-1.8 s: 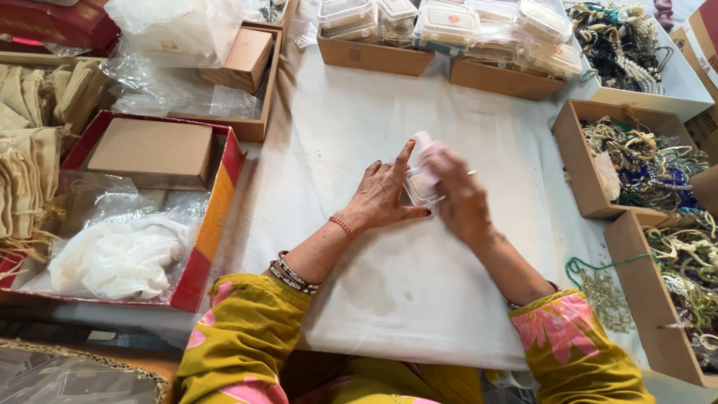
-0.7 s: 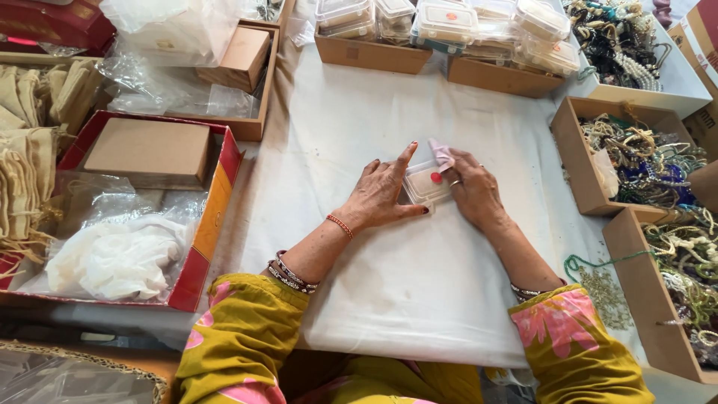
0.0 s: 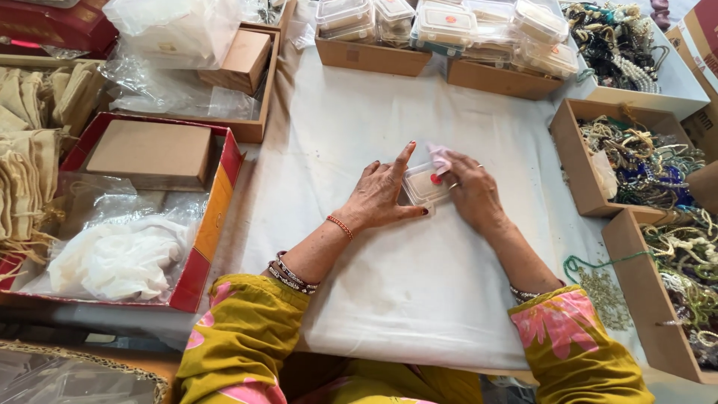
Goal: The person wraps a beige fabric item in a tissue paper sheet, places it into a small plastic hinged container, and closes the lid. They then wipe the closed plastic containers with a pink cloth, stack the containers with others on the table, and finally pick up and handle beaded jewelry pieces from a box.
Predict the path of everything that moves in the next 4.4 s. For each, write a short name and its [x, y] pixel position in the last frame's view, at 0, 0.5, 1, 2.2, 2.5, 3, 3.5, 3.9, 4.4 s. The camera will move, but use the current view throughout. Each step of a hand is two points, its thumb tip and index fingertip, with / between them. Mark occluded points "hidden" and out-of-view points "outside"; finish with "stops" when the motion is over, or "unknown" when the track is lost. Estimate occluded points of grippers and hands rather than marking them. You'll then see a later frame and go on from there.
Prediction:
pink cloth: [441, 159] [419, 178] [457, 144] [445, 159] [446, 160] [452, 140] [457, 159] [425, 157] [450, 159]
left hand: [424, 217]/[409, 141] [421, 216]/[410, 140] [424, 218]/[410, 140] [420, 214]/[422, 173] stops
right hand: [446, 174]/[443, 155] [420, 192]/[411, 173] [459, 167]/[453, 146] [447, 170]/[444, 155] [447, 172]/[443, 157] [451, 167]/[452, 145] [460, 165]/[456, 152] [430, 183]/[426, 158] [452, 169]/[449, 155]

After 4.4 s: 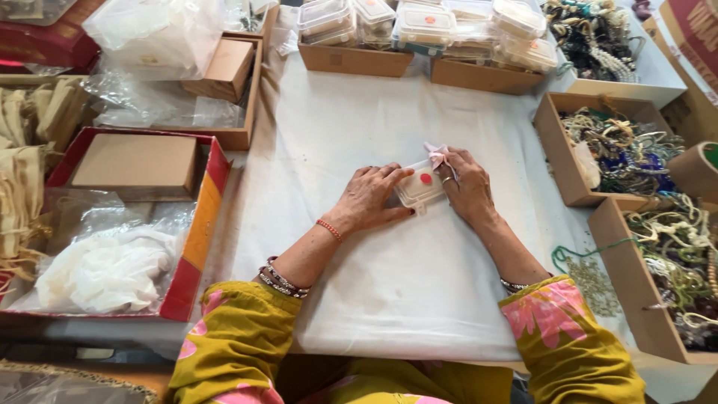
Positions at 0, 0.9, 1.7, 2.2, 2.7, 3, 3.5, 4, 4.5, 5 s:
pink cloth: [439, 157] [447, 156] [450, 155] [421, 160] [399, 170] [431, 155] [397, 177] [439, 143] [446, 155] [410, 171]
right hand: [442, 167]/[437, 153] [450, 162]/[452, 152] [459, 159]/[457, 153] [436, 182]/[427, 154] [409, 190]/[397, 172] [438, 169]/[434, 150] [408, 196]/[397, 170] [445, 163]/[440, 142] [447, 164]/[444, 146] [421, 188]/[410, 161]

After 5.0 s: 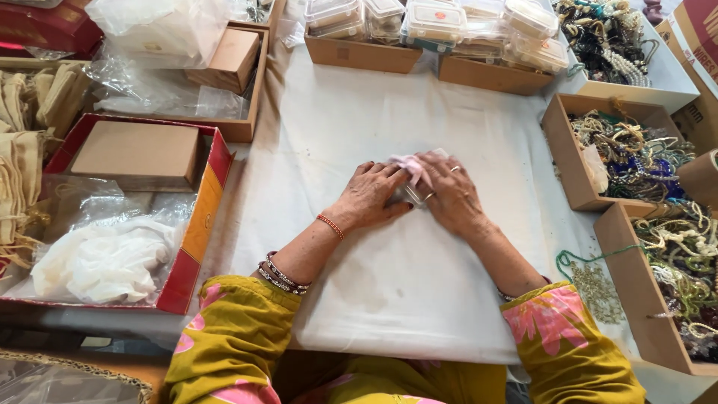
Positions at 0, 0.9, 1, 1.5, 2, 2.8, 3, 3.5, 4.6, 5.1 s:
pink cloth: [415, 168] [447, 153] [453, 153] [435, 156] [412, 166] [433, 155] [456, 149] [450, 151] [446, 161] [421, 157]
clear container with red sticker and beige contents: [424, 181] [428, 177] [428, 178] [427, 178] [426, 179] [425, 178] [428, 177] [427, 177] [415, 169] [414, 179]
left hand: [410, 209]/[408, 173] [409, 206]/[415, 166] [409, 206]/[416, 166] [409, 207]/[415, 166] [410, 207]/[405, 168] [409, 206]/[415, 165] [408, 207]/[415, 165] [408, 206]/[414, 166] [406, 196]/[404, 161] [412, 210]/[406, 151]
right hand: [425, 187]/[415, 158] [449, 163]/[445, 150] [455, 155]/[444, 140] [443, 170]/[439, 153] [422, 182]/[412, 155] [446, 180]/[436, 146] [461, 161]/[459, 141] [453, 161]/[450, 146] [442, 162]/[443, 153] [422, 176]/[423, 154]

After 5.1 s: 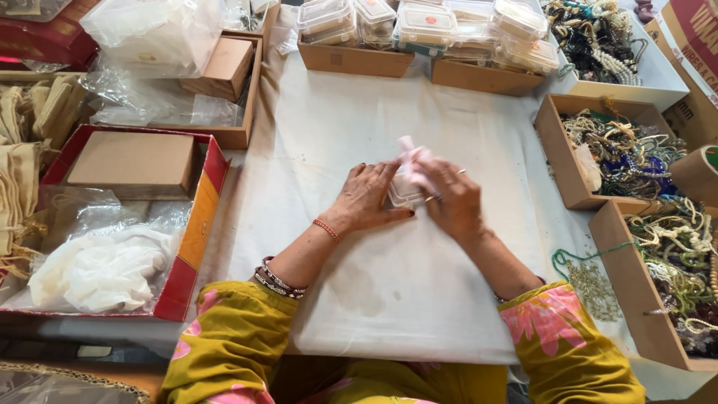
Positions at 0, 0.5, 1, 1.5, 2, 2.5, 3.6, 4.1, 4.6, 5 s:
pink cloth: [417, 162] [440, 159] [437, 165] [435, 166] [430, 166] [430, 166] [436, 170] stops
clear container with red sticker and beige contents: [411, 183] [414, 184] [318, 127] [357, 137] [352, 130] [355, 24] [369, 29] [361, 28] [374, 131] [388, 150]
left hand: [410, 214]/[402, 156] [407, 215]/[395, 159] [330, 155]/[291, 120] [359, 168]/[332, 125] [358, 157]/[332, 121] [372, 57]/[340, 15] [384, 57]/[361, 30] [376, 36]/[346, 35] [356, 112]/[357, 115] [374, 150]/[370, 129]
right hand: [419, 180]/[419, 159] [444, 164]/[445, 155] [436, 171]/[440, 163] [431, 175]/[436, 165] [437, 180]/[432, 162] [439, 182]/[434, 165] [436, 180]/[437, 167] [440, 184]/[439, 170] [434, 176]/[439, 168] [434, 178]/[437, 170]

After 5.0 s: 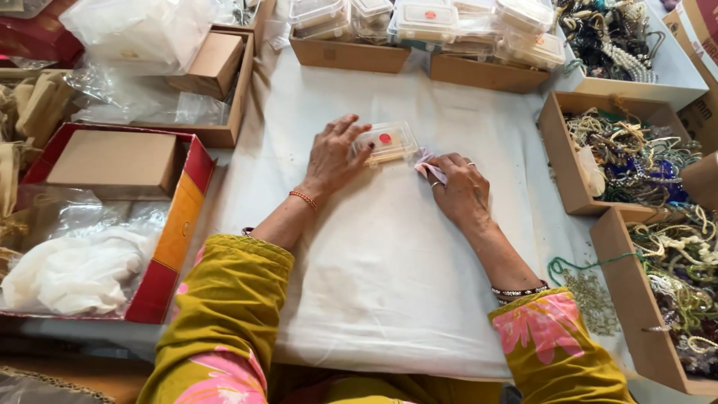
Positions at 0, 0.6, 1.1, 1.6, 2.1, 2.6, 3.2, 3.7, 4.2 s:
pink cloth: [429, 166] [427, 166] [425, 167] [425, 168] [428, 166] [437, 161] [419, 154] [422, 157] [419, 166]
clear container with red sticker and beige contents: [384, 144] [389, 144] [372, 120] [359, 6] [372, 10] stops
left hand: [365, 143]/[362, 122] [379, 165]/[380, 133] [371, 150]/[359, 115] [372, 31]/[348, 4] [372, 60]/[351, 19] [387, 134]/[374, 106] [469, 346]/[495, 321] unknown
right hand: [425, 171]/[428, 163] [423, 172]/[427, 164] [421, 173]/[427, 165] [421, 174]/[424, 167] [427, 171]/[432, 162] [431, 167]/[435, 160] [417, 161]/[420, 151] [418, 162]/[425, 156] [417, 173]/[421, 162]

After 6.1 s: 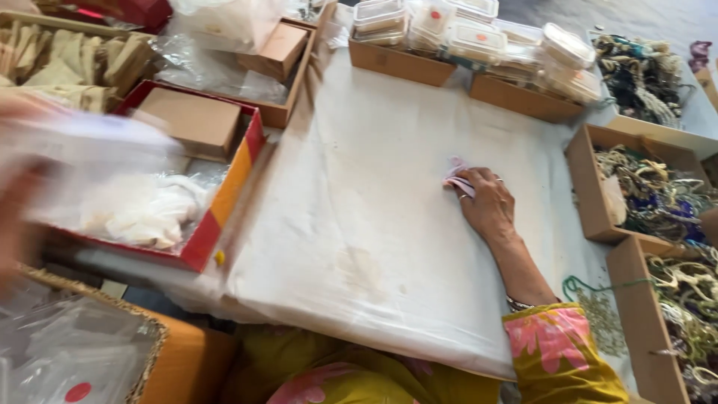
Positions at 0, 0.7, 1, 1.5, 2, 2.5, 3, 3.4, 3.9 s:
pink cloth: [457, 177] [461, 178] [469, 178] [427, 175] [484, 162] [485, 165] [459, 169] [431, 160] [486, 158]
empty clear plastic container: [84, 163] [426, 128] [432, 157] [469, 195] [453, 186] [454, 187] [449, 187] [459, 187] [452, 185]
left hand: [113, 209]/[144, 162] [415, 105]/[415, 97] [425, 170]/[410, 137] [443, 223]/[446, 176] [440, 216]/[436, 164] [440, 214]/[433, 165] [441, 218]/[427, 167] [433, 212]/[431, 166] [439, 214]/[428, 166]
right hand: [454, 186]/[460, 174] [465, 193]/[460, 176] [466, 184]/[466, 174] [437, 199]/[428, 164] [486, 166]/[484, 154] [487, 171]/[489, 165] [456, 181]/[460, 160] [447, 173]/[452, 151] [487, 166]/[489, 159]

